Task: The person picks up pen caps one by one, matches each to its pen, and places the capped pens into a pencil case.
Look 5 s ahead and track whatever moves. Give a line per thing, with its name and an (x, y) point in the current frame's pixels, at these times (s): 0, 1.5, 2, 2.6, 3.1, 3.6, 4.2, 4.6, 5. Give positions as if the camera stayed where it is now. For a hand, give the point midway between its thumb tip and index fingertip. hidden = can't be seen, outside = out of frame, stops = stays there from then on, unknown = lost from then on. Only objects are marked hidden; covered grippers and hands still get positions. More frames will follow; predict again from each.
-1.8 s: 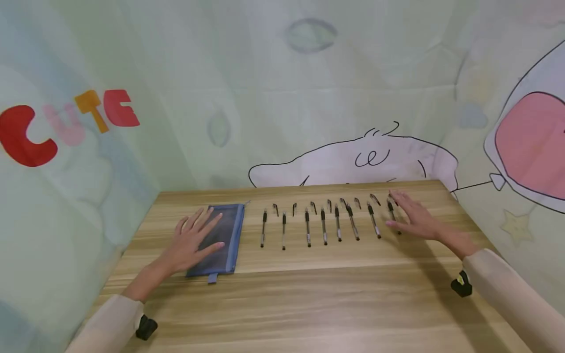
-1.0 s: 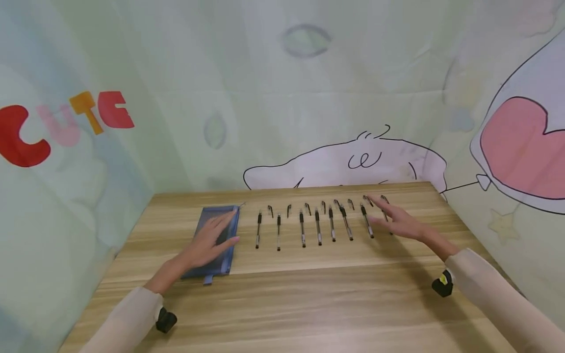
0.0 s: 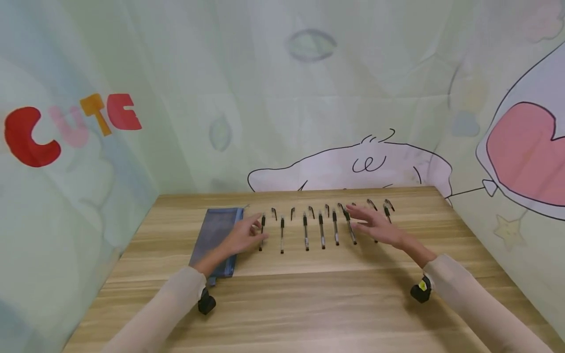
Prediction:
right hand: (338, 214) (334, 214) (334, 216) (316, 214) (284, 209) (268, 208) (263, 213) (263, 208) (267, 205)

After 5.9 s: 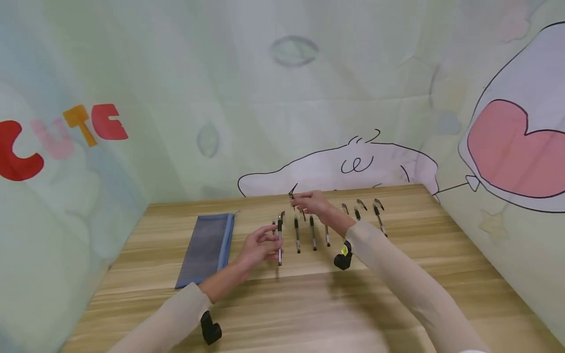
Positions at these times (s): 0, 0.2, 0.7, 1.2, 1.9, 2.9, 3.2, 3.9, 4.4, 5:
black gel pen: (280, 241) (284, 241) (288, 239) (291, 239) (292, 233) (287, 230) (287, 232) (287, 230) (276, 229) (254, 236)
clear pen cap with black clip: (292, 199) (295, 199) (296, 200) (293, 201) (293, 205) (291, 205) (292, 207) (290, 204) (277, 205) (256, 215)
left hand: (271, 234) (275, 232) (279, 230) (281, 229) (284, 228) (280, 225) (281, 228) (280, 226) (268, 225) (246, 230)
right hand: (281, 200) (284, 199) (285, 201) (282, 202) (281, 202) (280, 205) (282, 208) (279, 203) (284, 207) (292, 212)

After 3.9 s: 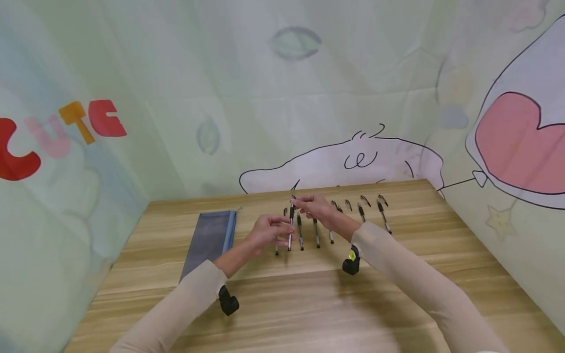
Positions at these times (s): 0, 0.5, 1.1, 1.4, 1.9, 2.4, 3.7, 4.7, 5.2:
black gel pen: (290, 227) (279, 227) (257, 235) (256, 237) (253, 242) stops
clear pen cap with black clip: (293, 201) (279, 202) (258, 213) (256, 216) (253, 223) stops
left hand: (283, 224) (271, 222) (248, 228) (247, 231) (245, 236) (246, 238) (269, 235) (260, 230) (261, 233)
right hand: (281, 201) (287, 204) (295, 209) (298, 212) (302, 214) (305, 214) (314, 217) (299, 210) (283, 210)

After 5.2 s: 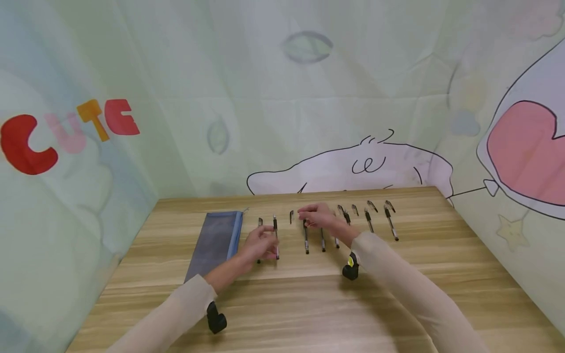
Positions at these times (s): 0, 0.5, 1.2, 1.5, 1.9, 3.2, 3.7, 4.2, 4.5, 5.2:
black gel pen: (276, 239) (280, 239) (281, 239) (280, 239) (286, 237) (298, 236) stops
clear pen cap with black clip: (291, 217) (291, 217) (290, 217) (288, 219) (294, 213) (307, 205) (304, 204) (303, 207) (302, 207) (299, 210)
left hand: (267, 234) (271, 236) (271, 236) (272, 235) (278, 233) (289, 231) stops
right hand: (289, 212) (281, 215) (282, 216) (281, 220) (283, 212) (295, 202) (293, 203) (292, 206) (291, 206) (288, 210)

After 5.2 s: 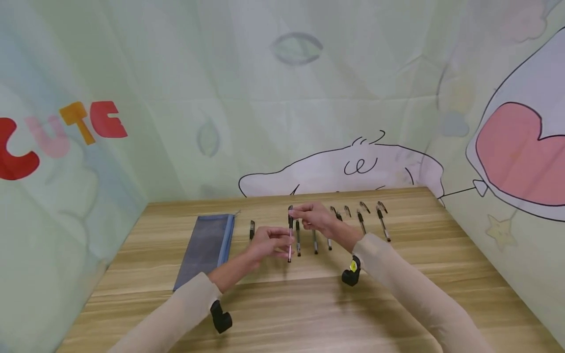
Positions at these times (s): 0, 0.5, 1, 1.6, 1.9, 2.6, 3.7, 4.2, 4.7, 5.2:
black gel pen: (290, 238) (287, 240) (277, 238) (271, 242) (268, 243) (264, 244) stops
clear pen cap with black clip: (290, 212) (290, 212) (277, 213) (269, 219) (267, 221) stops
black gel pen: (298, 238) (298, 238) (298, 238) (298, 238) (298, 238) (298, 238) (298, 239) (291, 236) (279, 231) (280, 236)
left hand: (283, 235) (280, 236) (270, 235) (265, 237) (263, 242) (257, 241) (290, 238) (282, 231) (270, 229) (271, 234)
right hand: (280, 212) (283, 210) (297, 211) (300, 214) (301, 215) (304, 215) (311, 216) (314, 216) (314, 212) (303, 205)

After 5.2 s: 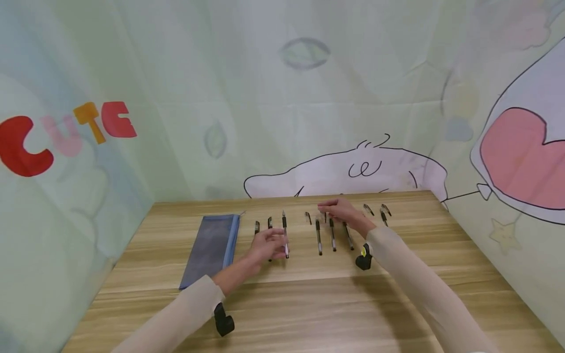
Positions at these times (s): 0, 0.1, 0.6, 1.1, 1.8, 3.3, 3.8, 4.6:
black gel pen: (285, 236) (285, 236) (288, 237) (290, 238) (298, 242) (301, 243) (299, 239) (290, 237)
clear pen cap with black clip: (308, 218) (308, 218) (308, 216) (304, 217) (304, 205) (303, 216) (297, 213) (291, 212)
left hand: (276, 235) (276, 235) (279, 234) (281, 235) (289, 239) (293, 239) (291, 236) (282, 235)
right hand: (308, 207) (304, 208) (295, 216) (295, 221) (292, 207) (289, 215) (284, 212) (298, 214)

